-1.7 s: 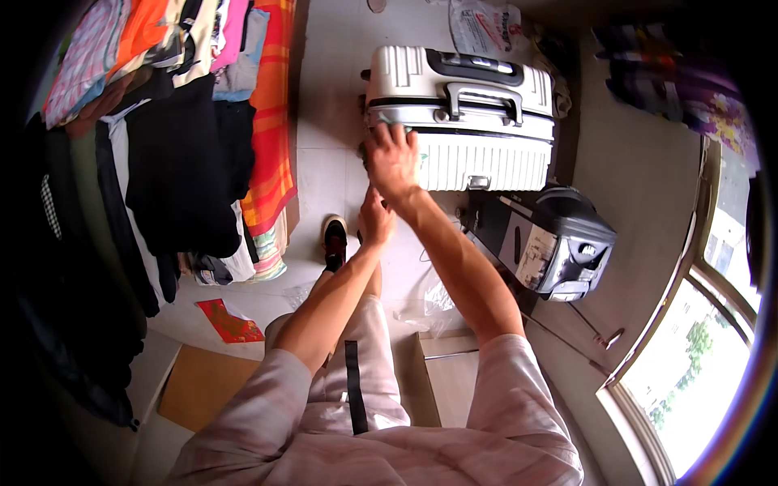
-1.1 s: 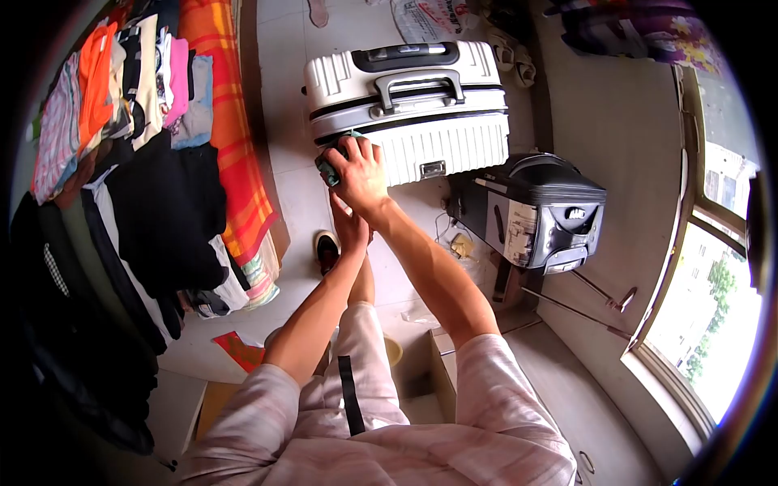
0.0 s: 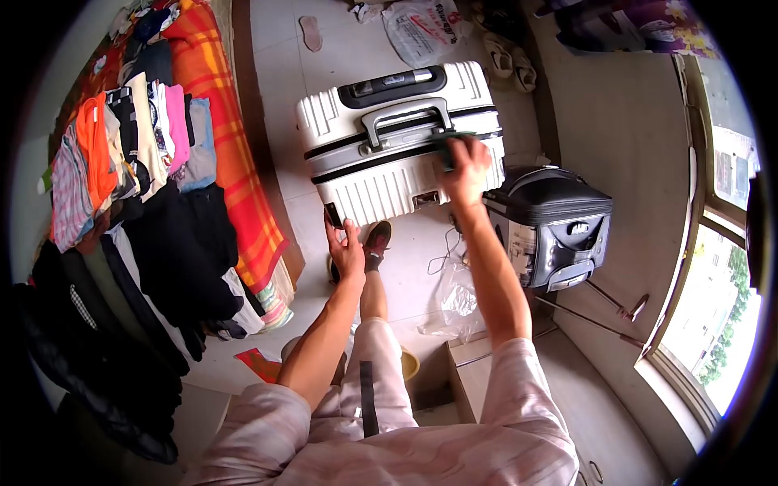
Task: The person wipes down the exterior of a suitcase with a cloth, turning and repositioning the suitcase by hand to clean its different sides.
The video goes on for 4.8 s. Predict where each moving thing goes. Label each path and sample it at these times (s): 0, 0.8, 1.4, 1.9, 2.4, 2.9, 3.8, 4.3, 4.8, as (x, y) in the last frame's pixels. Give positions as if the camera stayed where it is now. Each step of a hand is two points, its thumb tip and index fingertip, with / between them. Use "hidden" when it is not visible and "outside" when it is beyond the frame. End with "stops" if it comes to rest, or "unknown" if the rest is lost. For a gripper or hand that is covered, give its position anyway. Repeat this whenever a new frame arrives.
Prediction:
white ribbed hard-shell suitcase: (399, 143) (402, 143) (404, 156) (411, 171) (403, 221) (401, 215) (415, 197) (412, 185) (408, 190)
green cleaning cloth: (452, 152) (504, 154) (397, 202) (449, 230) (470, 212) (427, 206) (440, 210) (428, 196) (453, 192)
left hand: (348, 220)/(327, 213) (346, 222)/(328, 216) (347, 220)/(329, 217) (338, 217)/(328, 210) (330, 227)/(314, 225) (382, 211)/(391, 203) (391, 207)/(406, 199) stops
right hand: (439, 160)/(447, 140) (495, 159)/(505, 150) (390, 208)/(395, 197) (443, 225)/(452, 224) (463, 205)/(474, 211) (415, 204)/(431, 211) (433, 202)/(446, 209) (421, 192)/(433, 195) (449, 184)/(460, 190)

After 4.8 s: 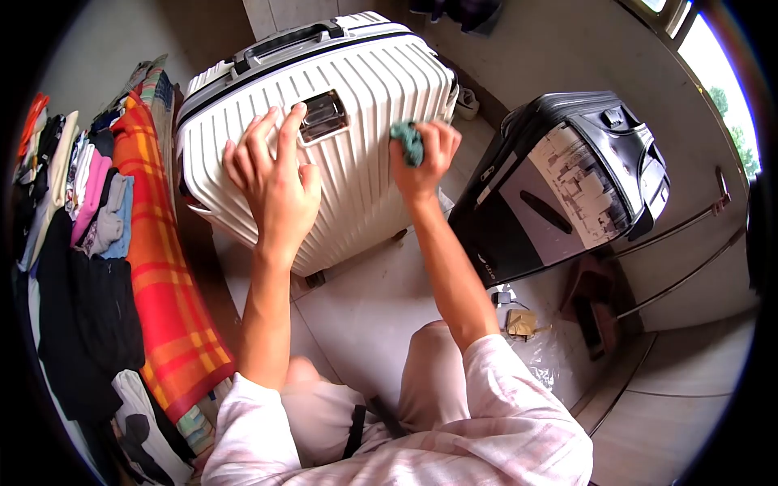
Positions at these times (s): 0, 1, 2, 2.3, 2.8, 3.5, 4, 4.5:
white ribbed hard-shell suitcase: (319, 140) (308, 127) (304, 136) (307, 131) (304, 128) (297, 129) (294, 134) (296, 143)
green cleaning cloth: (408, 142) (390, 173) (448, 88) (448, 133) (457, 80) (432, 124) (426, 113) (438, 133)
left hand: (299, 164)/(303, 109) (345, 154)/(349, 89) (343, 141)/(352, 87) (343, 143)/(352, 90) (339, 141)/(350, 91) (322, 145)/(331, 99) (312, 146)/(326, 102) (328, 148)/(335, 95)
right hand: (397, 136)/(413, 126) (378, 171)/(389, 158) (439, 92)/(455, 83) (442, 130)/(458, 124) (446, 74)/(458, 71) (430, 118)/(440, 112) (415, 112)/(434, 103) (418, 130)/(447, 123)

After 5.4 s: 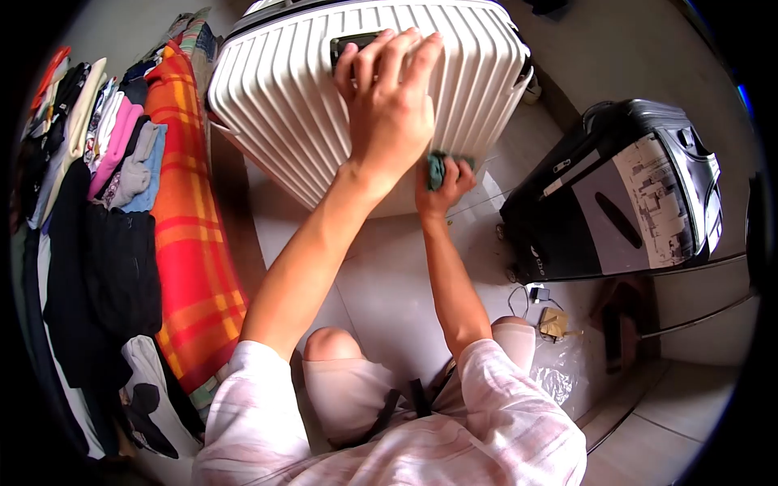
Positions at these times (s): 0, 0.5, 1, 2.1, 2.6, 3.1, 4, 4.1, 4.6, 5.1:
white ribbed hard-shell suitcase: (365, 97) (366, 93) (365, 94) (361, 90) (375, 76) (386, 52) (421, 66) (427, 65) (446, 80) (409, 103)
green cleaning cloth: (441, 169) (425, 166) (410, 168) (373, 97) (425, 58) (386, 66) (412, 99) (406, 109) (458, 107) (435, 127)
left hand: (406, 89)/(443, 42) (419, 82)/(439, 46) (415, 72)/(444, 38) (247, 134)/(263, 126) (281, 140)/(294, 131) (317, 145)/(322, 136) (348, 110)/(336, 102) (357, 124)/(344, 116) (348, 164)/(332, 152) (305, 217)/(289, 205)
right hand: (428, 168)/(446, 160) (399, 161)/(422, 154) (392, 170)/(412, 161) (357, 112)/(374, 84) (410, 62)/(435, 46) (375, 79)/(390, 53) (396, 104)/(420, 86) (381, 123)/(412, 97) (436, 121)/(465, 101) (411, 132)/(452, 99)

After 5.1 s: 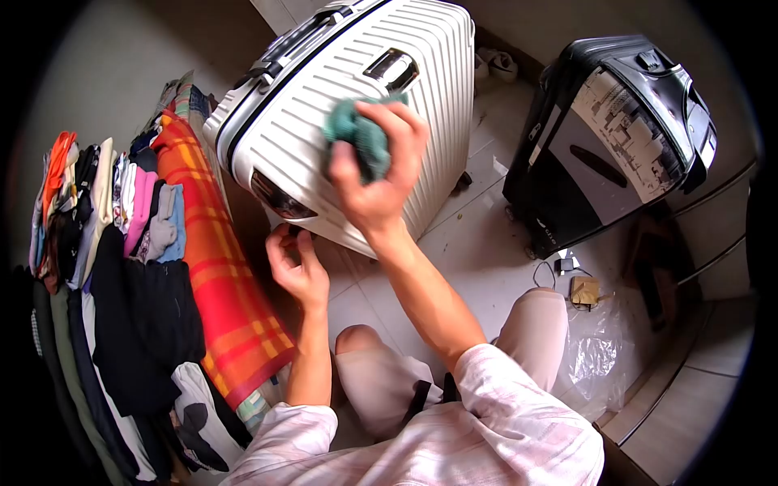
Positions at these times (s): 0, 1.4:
white ribbed hard-shell suitcase: (353, 122) (316, 163)
green cleaning cloth: (360, 136) (368, 218)
left hand: (303, 233)/(290, 227) (234, 244)/(228, 235)
right hand: (344, 145)/(364, 110) (358, 217)/(372, 211)

